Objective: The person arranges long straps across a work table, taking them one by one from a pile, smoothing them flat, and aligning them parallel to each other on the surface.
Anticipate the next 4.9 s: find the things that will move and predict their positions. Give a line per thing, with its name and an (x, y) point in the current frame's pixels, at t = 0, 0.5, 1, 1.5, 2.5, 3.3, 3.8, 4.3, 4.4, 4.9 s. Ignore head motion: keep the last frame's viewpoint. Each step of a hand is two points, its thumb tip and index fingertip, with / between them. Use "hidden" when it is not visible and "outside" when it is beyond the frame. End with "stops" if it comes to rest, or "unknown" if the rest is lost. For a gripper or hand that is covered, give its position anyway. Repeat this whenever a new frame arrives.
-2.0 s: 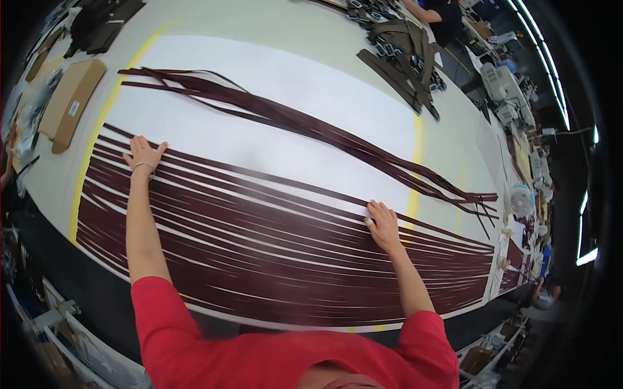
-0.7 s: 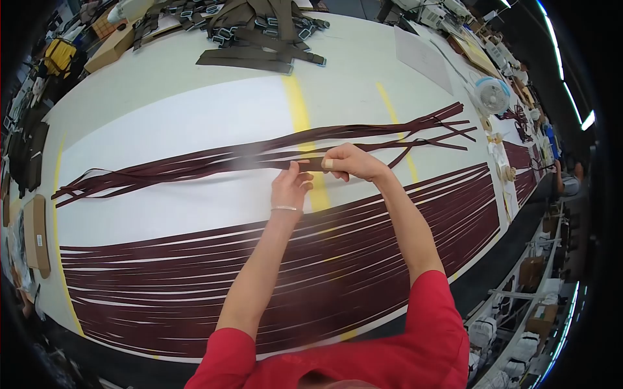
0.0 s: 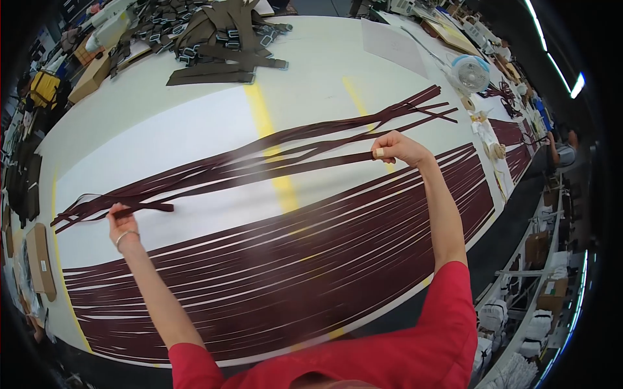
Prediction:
long maroon strap: (276, 173) (278, 170) (273, 195) (202, 200) (231, 213) (280, 195) (284, 193) (293, 189) (293, 190) (281, 207)
left hand: (105, 215)/(112, 208) (201, 192)/(206, 187) (242, 190)/(247, 187) (45, 223)/(48, 217) (90, 249)/(80, 255) (270, 234)/(256, 205) (265, 234)/(255, 206) (263, 233)/(255, 205) (263, 232)/(254, 205) (262, 245)/(251, 217)
right hand: (376, 154)/(376, 160) (466, 122)/(463, 116) (288, 195)/(285, 191) (334, 178)/(330, 166) (335, 181)/(332, 164) (392, 155)/(400, 145) (404, 147)/(409, 140) (423, 138)/(434, 134) (424, 142)/(435, 137) (412, 143)/(414, 131)

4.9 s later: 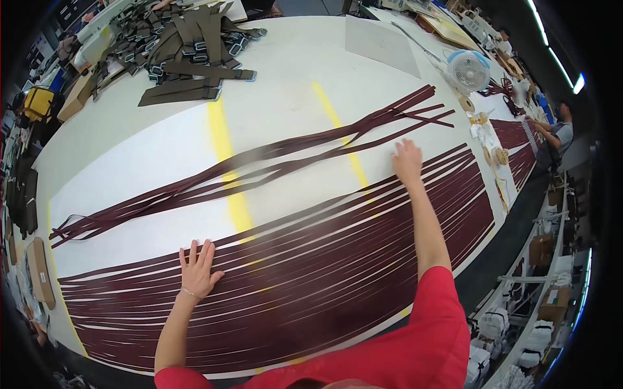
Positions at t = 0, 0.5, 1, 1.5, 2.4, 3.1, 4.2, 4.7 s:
long maroon strap: (234, 190) (236, 194) (252, 201) (240, 229) (261, 235) (236, 217) (141, 236) (129, 248)
left hand: (223, 273)/(211, 246) (239, 233)/(247, 231) (216, 195)/(236, 199) (143, 261)/(161, 259) (120, 302)/(129, 299) (210, 222)/(218, 217) (36, 249)/(37, 246) (43, 257)/(45, 256)
right hand: (395, 156)/(398, 143) (276, 184)/(276, 181) (298, 204)/(290, 195) (352, 179)/(352, 177) (421, 168)/(421, 162) (349, 177)/(346, 158) (212, 203)/(223, 205) (244, 201)/(252, 203)

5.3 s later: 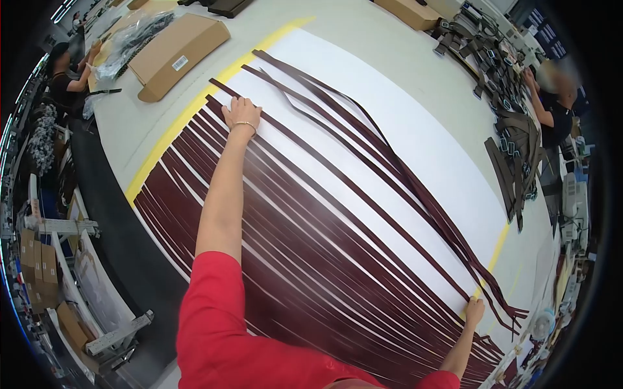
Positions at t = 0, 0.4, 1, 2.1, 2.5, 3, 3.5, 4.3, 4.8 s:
long maroon strap: (463, 295) (463, 299) (469, 301) (465, 291) (461, 294) (478, 310) (475, 304) (461, 307) (456, 308)
left hand: (261, 110)/(247, 101) (274, 125)/(248, 110) (276, 131)/(253, 116) (455, 305)/(462, 284) (452, 307)/(461, 284) (444, 302)/(459, 283) (454, 304)/(465, 285) (454, 329)/(466, 314) (452, 335)/(466, 322)
right hand: (472, 299)/(476, 302) (475, 302)/(479, 304) (477, 301)/(483, 300) (477, 303)/(486, 297) (478, 327)/(480, 325) (518, 353)/(521, 349) (500, 349)/(507, 342) (488, 349)/(494, 342) (472, 352)/(483, 341)

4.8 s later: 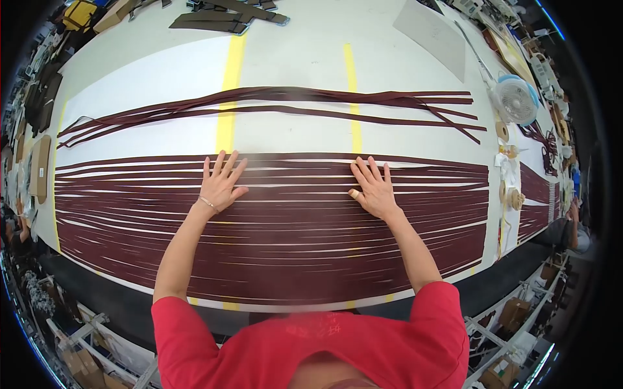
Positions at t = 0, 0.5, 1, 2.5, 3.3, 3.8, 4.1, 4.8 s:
long maroon strap: (225, 111) (225, 111) (225, 111) (221, 134) (218, 142) (219, 144) (235, 141) (269, 134)
left hand: (246, 189)/(244, 160) (245, 189)/(245, 162) (247, 195)/(249, 168) (259, 142)/(260, 139) (254, 131)/(254, 131) (259, 130)/(259, 124) (354, 169)/(360, 137) (354, 171)/(355, 137)
right hand: (350, 191)/(354, 165) (377, 182)/(381, 160) (410, 179)/(413, 172) (360, 141)/(358, 138) (379, 141)/(378, 140) (377, 143)/(378, 143) (387, 143)/(394, 147) (469, 142)/(470, 139)

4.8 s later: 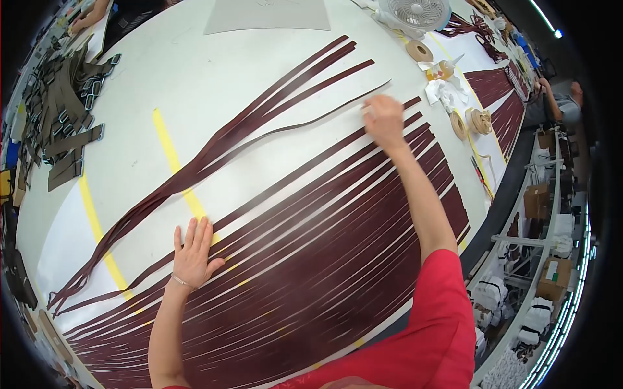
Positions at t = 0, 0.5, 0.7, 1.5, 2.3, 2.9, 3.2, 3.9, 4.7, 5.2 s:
long maroon strap: (105, 243) (105, 243) (105, 243) (91, 254) (99, 251) (101, 244) (107, 244) (102, 290) (101, 308) (99, 309)
left hand: (225, 262)/(206, 224) (224, 260)/(206, 225) (224, 261)/(206, 224) (217, 255)/(202, 224) (193, 226)/(190, 207) (194, 227)/(192, 207) (200, 227)/(194, 206) (245, 249)/(227, 218) (136, 291)/(125, 280) (111, 301)/(109, 294)
right hand: (367, 111)/(368, 105) (234, 221)/(238, 212) (307, 167)/(311, 166) (238, 167)/(236, 160) (249, 183)/(237, 183) (358, 114)/(354, 110) (367, 99)/(367, 99) (251, 234)/(244, 198) (169, 276)/(162, 248) (173, 274)/(163, 248)

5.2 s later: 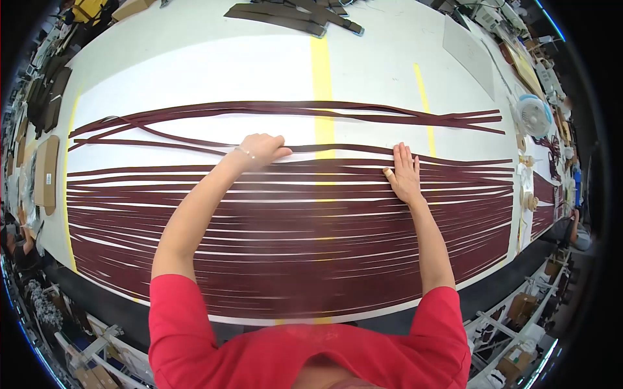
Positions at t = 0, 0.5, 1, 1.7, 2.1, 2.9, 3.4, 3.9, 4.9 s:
long maroon strap: (319, 148) (315, 152) (259, 154) (150, 150) (172, 154) (109, 191) (101, 186) (109, 179) (114, 188)
long maroon strap: (319, 147) (318, 149) (278, 152) (190, 147) (194, 150) (147, 175) (123, 176) (123, 171) (99, 187)
left hand: (289, 154)/(279, 147) (277, 159)/(271, 156) (153, 164)/(145, 168) (68, 172)/(68, 170) (106, 161)/(108, 153) (111, 176)/(109, 169) (108, 184)/(103, 168) (111, 182)/(108, 171) (78, 179)/(71, 172)
right hand: (386, 170)/(397, 147) (300, 166)/(316, 138) (296, 163)/(311, 138) (299, 161)/(311, 137) (248, 157)/(252, 138) (129, 160)/(129, 152) (129, 158)/(131, 136) (129, 155)/(134, 132) (111, 180)/(110, 162)

